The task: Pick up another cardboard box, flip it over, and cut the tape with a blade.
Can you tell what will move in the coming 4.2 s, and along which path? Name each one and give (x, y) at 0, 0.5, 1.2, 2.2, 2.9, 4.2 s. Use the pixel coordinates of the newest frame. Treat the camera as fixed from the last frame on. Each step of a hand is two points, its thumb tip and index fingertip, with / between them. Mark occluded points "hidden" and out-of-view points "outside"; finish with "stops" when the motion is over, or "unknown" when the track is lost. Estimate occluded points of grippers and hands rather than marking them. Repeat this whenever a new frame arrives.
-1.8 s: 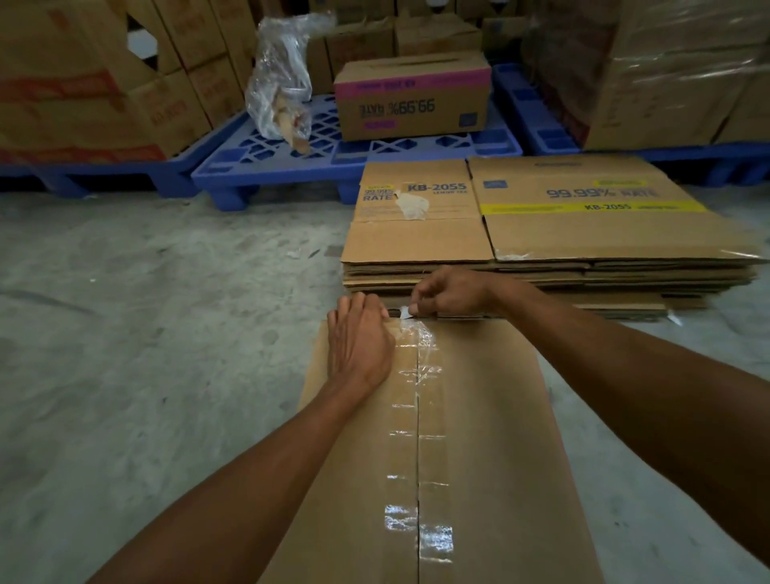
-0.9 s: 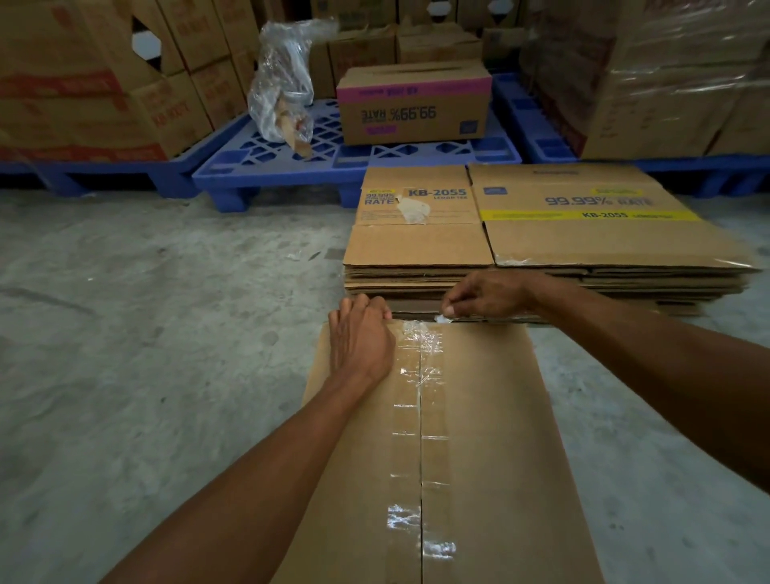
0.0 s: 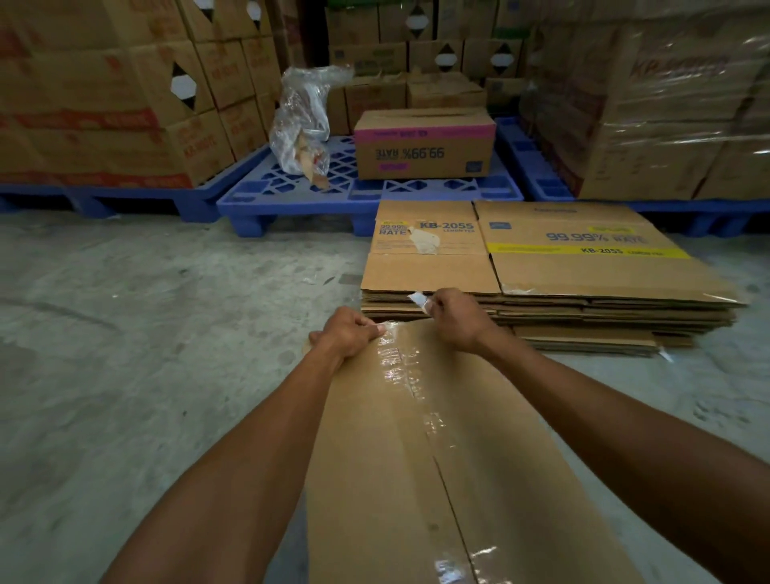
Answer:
cardboard box with pink stripe: (439, 455) (428, 459) (432, 467) (438, 470) (421, 463) (406, 468)
small silver blade: (420, 301) (388, 327) (390, 335) (396, 366) (372, 392) hidden
left hand: (392, 325)/(384, 337) (378, 324)/(377, 332) (374, 326)/(374, 333) (392, 330)/(375, 333) (340, 330)/(330, 316) (419, 397)/(424, 362)
right hand: (431, 304)/(431, 316) (393, 330)/(399, 332) (391, 336)/(399, 338) (390, 366)/(402, 360) (370, 392)/(380, 386) (468, 515)/(468, 497)

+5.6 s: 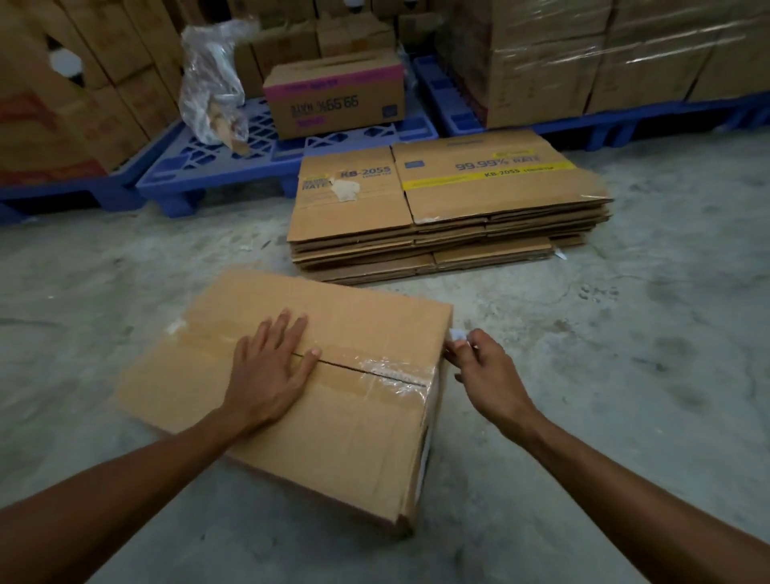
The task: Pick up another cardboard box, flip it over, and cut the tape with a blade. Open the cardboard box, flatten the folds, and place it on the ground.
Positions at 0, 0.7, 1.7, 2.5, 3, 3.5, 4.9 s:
cardboard box with pink stripe: (301, 379) (278, 377) (275, 385) (275, 383) (295, 383) (297, 383) (293, 403)
small silver blade: (457, 336) (438, 334) (438, 352) (436, 375) (524, 354) (525, 366) (504, 387)
left hand: (313, 349)/(302, 313) (399, 324)/(404, 295) (393, 330)/(388, 296) (406, 339)/(389, 296) (416, 321)/(395, 289) (402, 316)/(396, 288) (318, 486)/(333, 469)
right hand: (455, 328)/(454, 354) (435, 326)/(434, 346) (441, 350)/(441, 353) (441, 372)/(441, 377) (519, 352)/(521, 355) (512, 347)/(525, 346) (378, 209)/(376, 195)

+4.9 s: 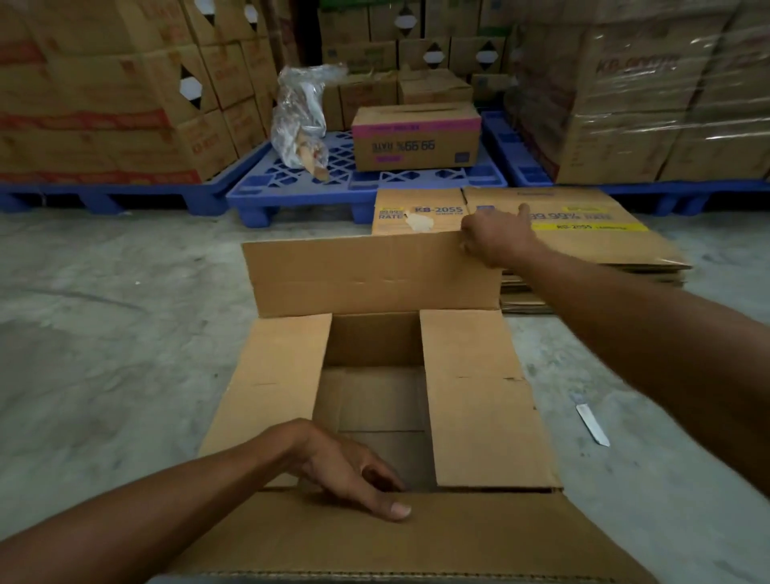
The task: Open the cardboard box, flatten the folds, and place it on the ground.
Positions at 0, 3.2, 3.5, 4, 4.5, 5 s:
cardboard box with pink stripe: (379, 415) (392, 393) (400, 388) (390, 365) (342, 299) (348, 295)
left hand: (411, 499)/(410, 488) (214, 453)/(228, 453) (344, 413)/(348, 356) (281, 330)/(285, 290) (85, 221)/(154, 213) (163, 197)/(179, 218)
right hand: (474, 246)/(471, 233) (498, 304)/(485, 252) (430, 326)/(474, 286) (540, 178)/(531, 163) (547, 140)/(559, 160) (461, 215)/(470, 171)

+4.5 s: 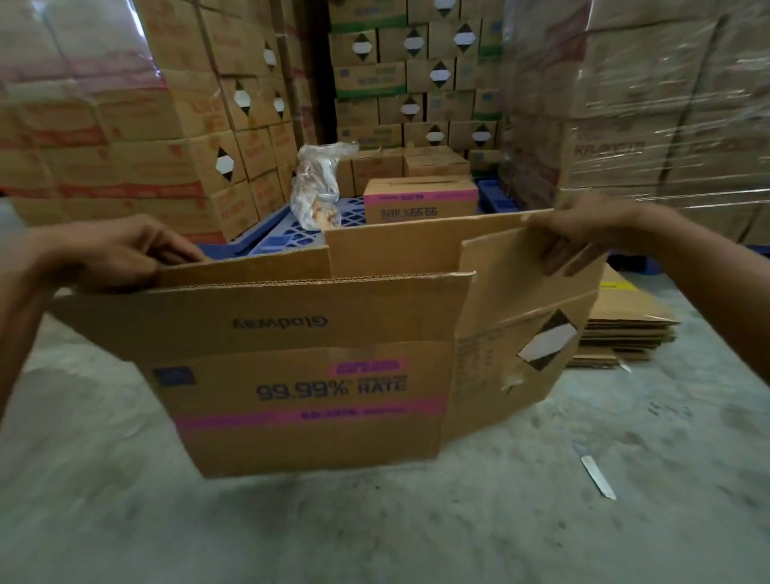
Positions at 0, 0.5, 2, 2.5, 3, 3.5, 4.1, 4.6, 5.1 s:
cardboard box with pink stripe: (361, 349) (366, 345) (385, 485) (385, 473) (383, 475) (378, 486) (376, 339) (464, 256) (491, 278)
left hand: (160, 284)/(214, 278) (222, 265)/(232, 281) (366, 438)/(357, 415) (323, 438)/(315, 413) (277, 435)/(271, 416) (246, 438)/(211, 425) (263, 267)/(267, 241) (383, 193)/(370, 171) (417, 230)/(406, 220)
right hand: (527, 221)/(540, 235) (461, 279)/(467, 243) (402, 445)/(407, 419) (450, 439)/(454, 412) (489, 433)/(498, 408) (484, 422)/(516, 400) (499, 264)/(534, 242) (566, 208)/(604, 193) (568, 244)/(588, 237)

